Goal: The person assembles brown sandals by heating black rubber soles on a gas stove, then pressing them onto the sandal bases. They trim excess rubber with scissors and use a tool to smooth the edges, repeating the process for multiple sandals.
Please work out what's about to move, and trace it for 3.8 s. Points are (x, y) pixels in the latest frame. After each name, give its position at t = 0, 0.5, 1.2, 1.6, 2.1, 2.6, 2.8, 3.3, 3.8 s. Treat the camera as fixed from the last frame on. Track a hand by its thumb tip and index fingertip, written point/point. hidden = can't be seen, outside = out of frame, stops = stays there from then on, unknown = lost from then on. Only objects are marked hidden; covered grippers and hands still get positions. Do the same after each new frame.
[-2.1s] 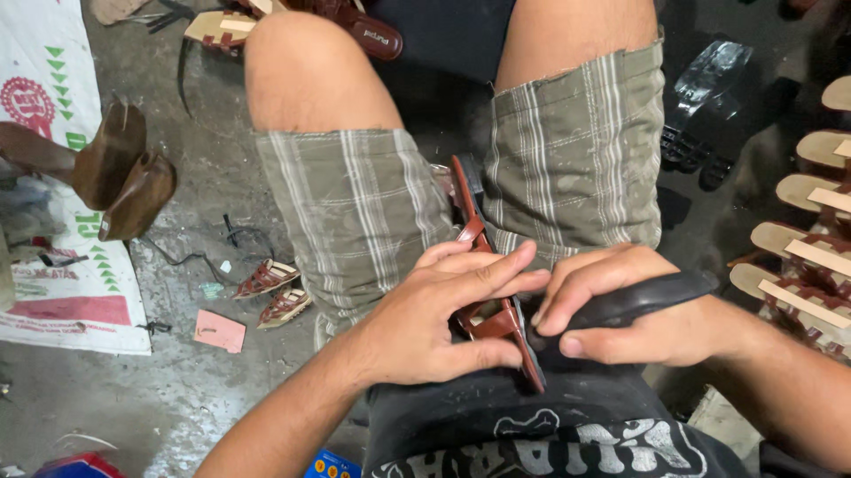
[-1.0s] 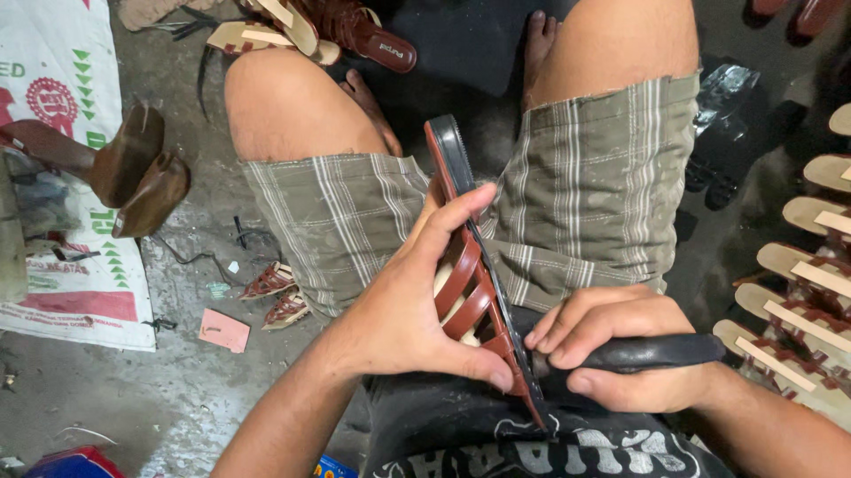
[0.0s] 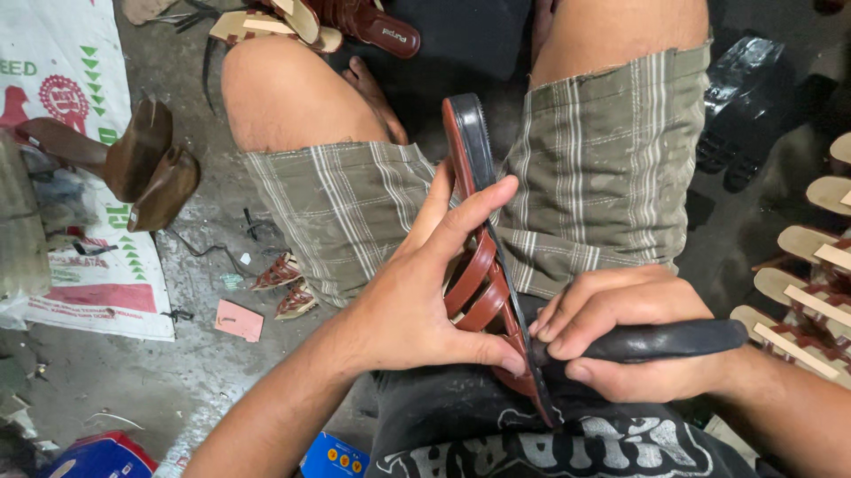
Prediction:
brown strappy sandal: (492, 266) (478, 282) (481, 289) (476, 295) (471, 308) (479, 312) (474, 310) (474, 307) (483, 309)
black-handled hammer: (628, 343) (653, 354) (674, 337) (659, 313) (628, 305) (643, 281) (634, 286) (631, 270) (629, 281)
left hand: (518, 376)/(505, 185) (481, 332)/(471, 159) (544, 353)/(538, 194) (545, 330)/(539, 181) (514, 327)/(476, 150) (522, 333)/(498, 162) (503, 313)/(479, 153) (504, 302)/(481, 153) (503, 295)/(490, 168)
right hand: (572, 370)/(563, 353) (598, 388)/(590, 373) (613, 378)/(607, 362) (599, 355)/(593, 342) (581, 333)/(575, 318) (587, 338)/(575, 325) (575, 322)/(568, 308) (572, 314)/(560, 300) (570, 310)/(568, 292)

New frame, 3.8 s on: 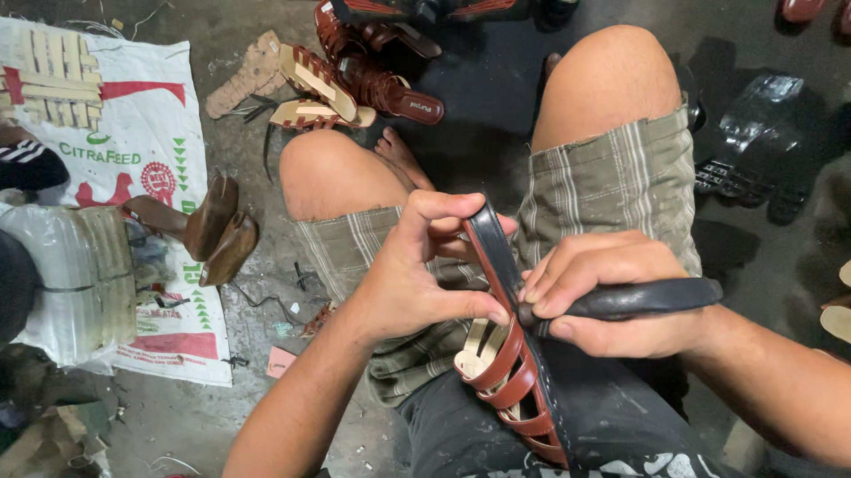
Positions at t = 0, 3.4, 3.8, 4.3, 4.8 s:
brown strappy sandal: (512, 332) outside stops
black-handled hammer: (609, 301) hidden hidden hidden (593, 265)
left hand: (499, 318)/(474, 208) (333, 167)/(303, 151) outside outside outside
right hand: (558, 330)/(553, 313) outside outside outside outside

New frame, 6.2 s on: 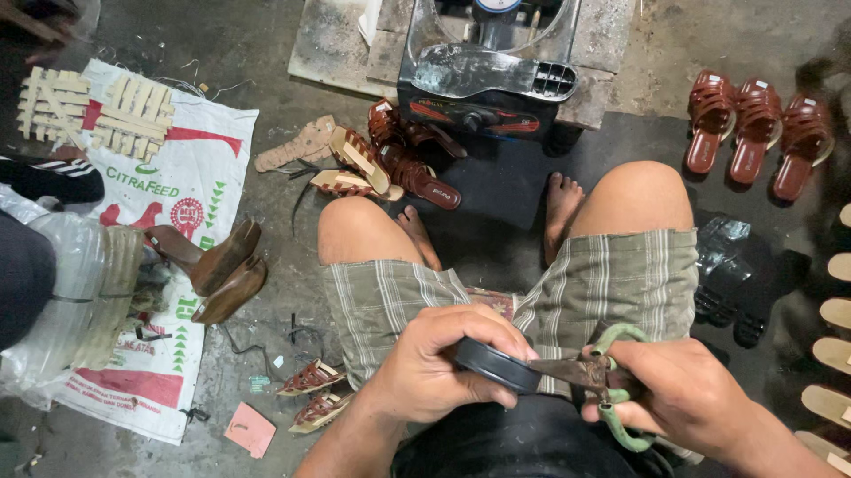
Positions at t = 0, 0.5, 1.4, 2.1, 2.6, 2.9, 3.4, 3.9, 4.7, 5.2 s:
green-handled scissors: (594, 376) (628, 382) (625, 380) (621, 384) (613, 333) (599, 339) (597, 345) (584, 364) (622, 381) (657, 370)
black rubber sole: (495, 365) (481, 356) (437, 320) (421, 303) (441, 193) (458, 285) (480, 331) (506, 348) (498, 364) (499, 357)
left hand: (515, 410)/(514, 356) (529, 416)/(538, 357) (527, 410)/(557, 323) (517, 360)/(569, 302) (525, 343)/(503, 282) (389, 246)/(402, 208) (500, 325)/(504, 303) (520, 350)/(522, 329) (528, 383)/(545, 353) (532, 373)/(526, 344)
right hand: (597, 419)/(600, 355) (631, 406)/(639, 344) (636, 425)/(647, 354) (666, 422)/(657, 365) (574, 375)/(573, 308) (572, 361)/(579, 332) (581, 390)/(599, 327) (580, 398)/(576, 342) (643, 423)/(636, 355) (652, 411)/(664, 340)

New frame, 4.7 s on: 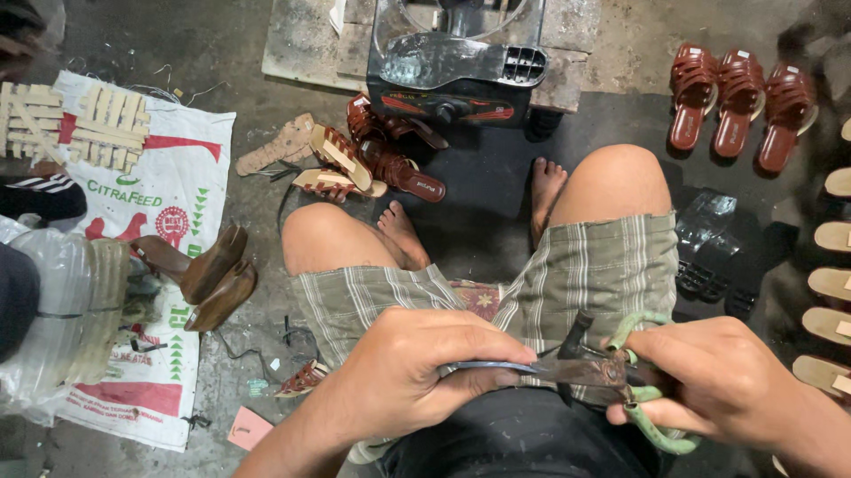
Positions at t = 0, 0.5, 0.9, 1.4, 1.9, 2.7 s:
green-handled scissors: (612, 374) (647, 362) (606, 376) (655, 332) (570, 90) (582, 108)
black rubber sole: (479, 368) (478, 361) (452, 352) (428, 338) (454, 258) outside
left hand: (508, 387)/(523, 356) (511, 377)/(503, 348) (521, 393)/(514, 366) (511, 367)/(505, 343) (429, 252)/(428, 221) (410, 4)/outside
right hand: (634, 417)/(625, 347) (643, 404)/(653, 330) (628, 408)/(634, 339) (660, 359)/(658, 298) (575, 110)/(588, 110) (548, 42)/outside

